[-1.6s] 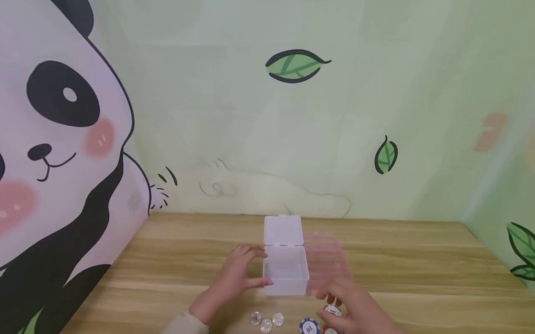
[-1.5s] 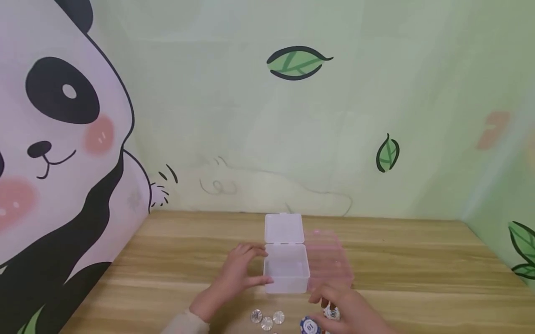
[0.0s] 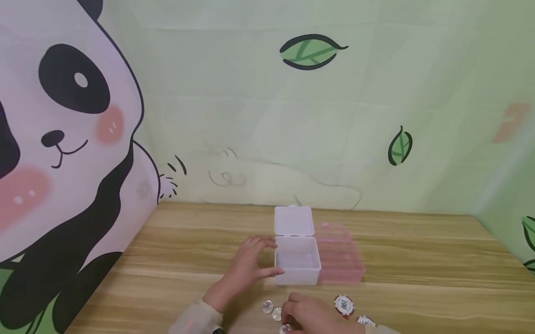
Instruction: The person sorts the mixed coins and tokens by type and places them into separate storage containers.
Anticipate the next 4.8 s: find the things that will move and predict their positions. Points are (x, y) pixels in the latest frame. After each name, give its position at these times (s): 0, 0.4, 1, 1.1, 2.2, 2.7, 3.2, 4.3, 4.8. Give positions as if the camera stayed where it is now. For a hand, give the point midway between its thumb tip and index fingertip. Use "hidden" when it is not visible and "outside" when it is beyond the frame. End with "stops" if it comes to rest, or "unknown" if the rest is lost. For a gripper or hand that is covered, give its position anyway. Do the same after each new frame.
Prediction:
silver coin: (286, 329) (284, 330) (285, 328) (284, 328) (294, 299) (297, 264) (288, 258) hidden hidden
right hand: (280, 317) (280, 317) (281, 316) (281, 316) (289, 286) (293, 256) (283, 249) (276, 259) (277, 259)

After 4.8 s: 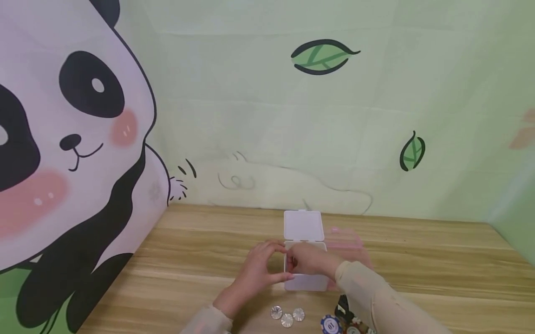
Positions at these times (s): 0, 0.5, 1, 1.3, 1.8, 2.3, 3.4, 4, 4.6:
right hand: (286, 264) (288, 255) (285, 252) (279, 269) (274, 315) (276, 331) (275, 333) (278, 333) (282, 316)

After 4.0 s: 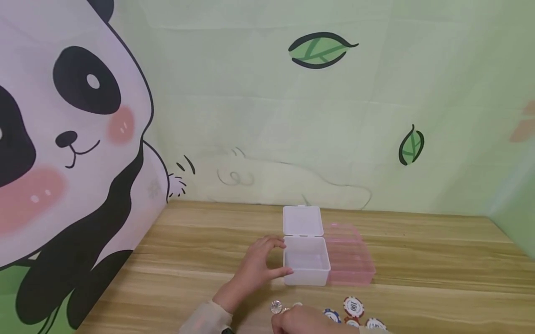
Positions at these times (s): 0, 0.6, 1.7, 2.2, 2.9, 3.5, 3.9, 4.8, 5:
silver coin: hidden hidden (298, 286) (300, 264) (295, 264) hidden hidden hidden (298, 267)
right hand: (277, 328) (281, 311) (292, 274) (295, 255) (291, 252) (292, 256) (293, 255) (292, 249) (291, 251)

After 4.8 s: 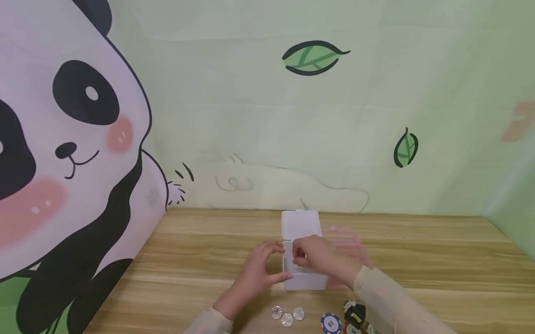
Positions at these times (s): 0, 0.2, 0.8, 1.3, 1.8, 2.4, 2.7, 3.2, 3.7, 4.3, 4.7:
right hand: (291, 253) (290, 255) (288, 276) (291, 294) (292, 302) (292, 302) (292, 302) (291, 300) (290, 301) (291, 301) (293, 291)

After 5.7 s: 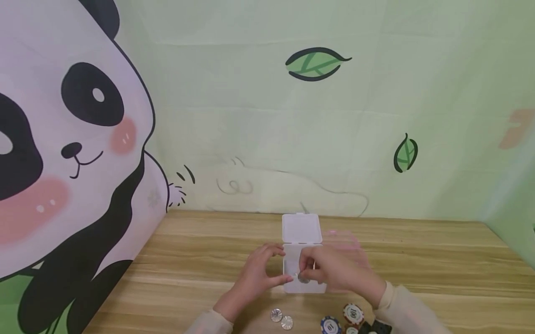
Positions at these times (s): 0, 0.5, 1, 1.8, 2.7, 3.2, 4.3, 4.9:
silver coin: (303, 276) (302, 264) (297, 266) (295, 272) hidden hidden hidden hidden
right hand: (297, 266) (296, 255) (291, 257) (292, 259) (293, 257) (292, 254) (291, 265) (288, 289)

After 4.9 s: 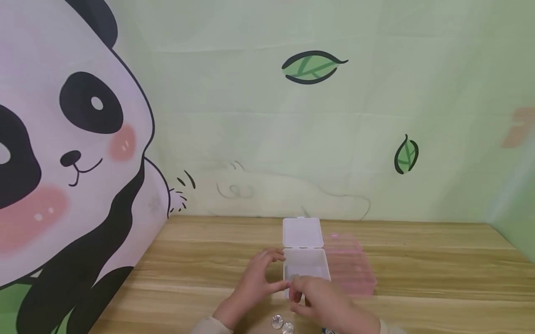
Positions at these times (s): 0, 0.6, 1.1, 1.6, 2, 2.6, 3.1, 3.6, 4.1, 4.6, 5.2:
silver coin: (288, 328) (288, 328) (285, 328) (286, 327) (285, 328) (286, 328) (289, 329) (291, 317) (294, 304) (295, 289) (300, 269)
right hand: (287, 294) (285, 306) (283, 313) (283, 316) (283, 317) (286, 316) (285, 317) (288, 308) (289, 292) (291, 279) (294, 260)

